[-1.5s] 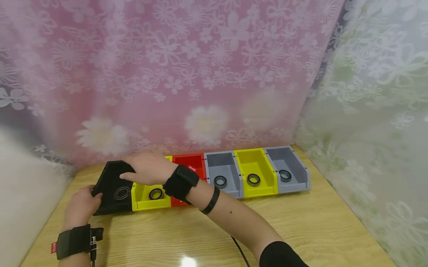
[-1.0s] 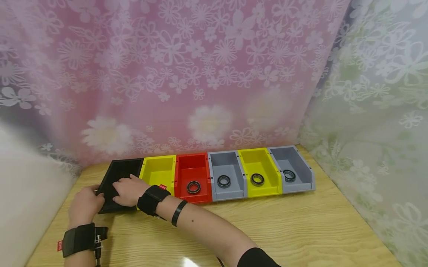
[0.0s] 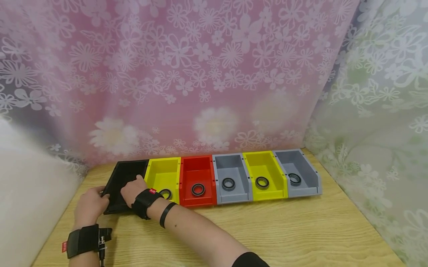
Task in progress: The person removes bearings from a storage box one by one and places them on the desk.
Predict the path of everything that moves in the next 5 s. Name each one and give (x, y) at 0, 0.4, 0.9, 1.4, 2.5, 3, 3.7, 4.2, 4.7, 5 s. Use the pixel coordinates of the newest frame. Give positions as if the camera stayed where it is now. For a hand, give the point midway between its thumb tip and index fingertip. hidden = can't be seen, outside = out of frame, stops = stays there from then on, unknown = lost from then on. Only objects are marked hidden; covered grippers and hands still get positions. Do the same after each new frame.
black and silver ring bearing: hidden hidden hidden hidden (120, 232) (121, 241) stops
right hand: (132, 198) (131, 196) (132, 196) (128, 193) (122, 233) (122, 242) (120, 243) (121, 232) (127, 203) (130, 192)

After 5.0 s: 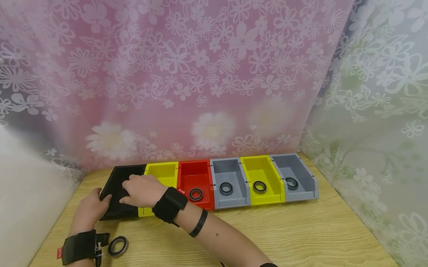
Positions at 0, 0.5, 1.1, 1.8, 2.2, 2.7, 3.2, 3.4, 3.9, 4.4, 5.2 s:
black and silver ring bearing: (162, 200) (162, 200) (162, 200) (162, 200) (162, 200) (161, 201) (160, 201) (160, 201) (159, 198) (157, 194) (156, 213)
left hand: (109, 192) (133, 180) (145, 191) stops
right hand: (127, 197) (141, 188) (152, 181) (160, 190) (164, 196) (164, 199) (163, 201) (164, 200) (162, 194) (160, 194) (161, 216)

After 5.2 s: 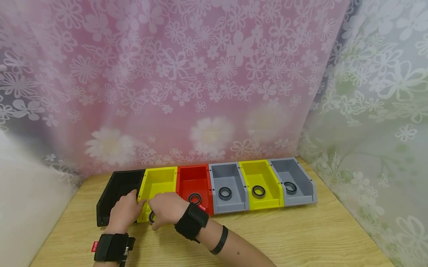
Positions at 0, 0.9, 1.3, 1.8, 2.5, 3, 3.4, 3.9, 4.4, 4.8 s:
black and silver ring bearing: (154, 217) (152, 249) (153, 248) (156, 246) stops
left hand: (144, 198) (143, 196) (143, 196) (145, 198) (143, 196) (144, 188) (161, 185) (178, 196) (179, 199) (179, 200)
right hand: (159, 221) (152, 250) (151, 250) (146, 225) (167, 186) (185, 173) (190, 171) (189, 175) (189, 186) (191, 195)

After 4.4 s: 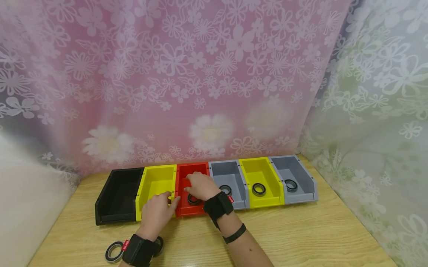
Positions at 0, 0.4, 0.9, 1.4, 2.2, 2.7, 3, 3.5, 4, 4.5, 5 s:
black and silver ring bearing: (193, 198) (191, 198) hidden hidden (189, 193) (189, 189) (190, 192) (191, 214) (193, 236) (194, 240) (194, 241)
right hand: (189, 185) (190, 193) (193, 196) (193, 197) (191, 198) (190, 193) (190, 196) (191, 216) (193, 238) stops

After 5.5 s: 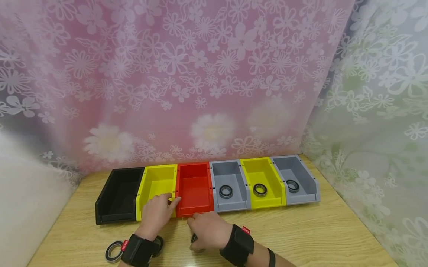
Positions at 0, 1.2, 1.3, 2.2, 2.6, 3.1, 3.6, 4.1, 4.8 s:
left hand: (179, 202) (178, 196) (179, 192) (209, 183) (217, 193) (218, 196) stops
right hand: (194, 238) (215, 182) (215, 182) (227, 175) (226, 175) (223, 177) (222, 181) (222, 186) (225, 195)

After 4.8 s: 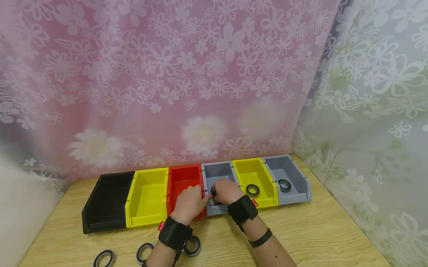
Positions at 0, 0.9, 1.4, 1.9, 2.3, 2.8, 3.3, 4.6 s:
black and silver ring bearing: (215, 193) (218, 198) (217, 197) (219, 189) (222, 183) (220, 189) (215, 195) (219, 231)
right hand: (217, 197) (220, 196) (220, 197) (220, 189) (223, 185) (221, 190) (218, 196) (223, 234)

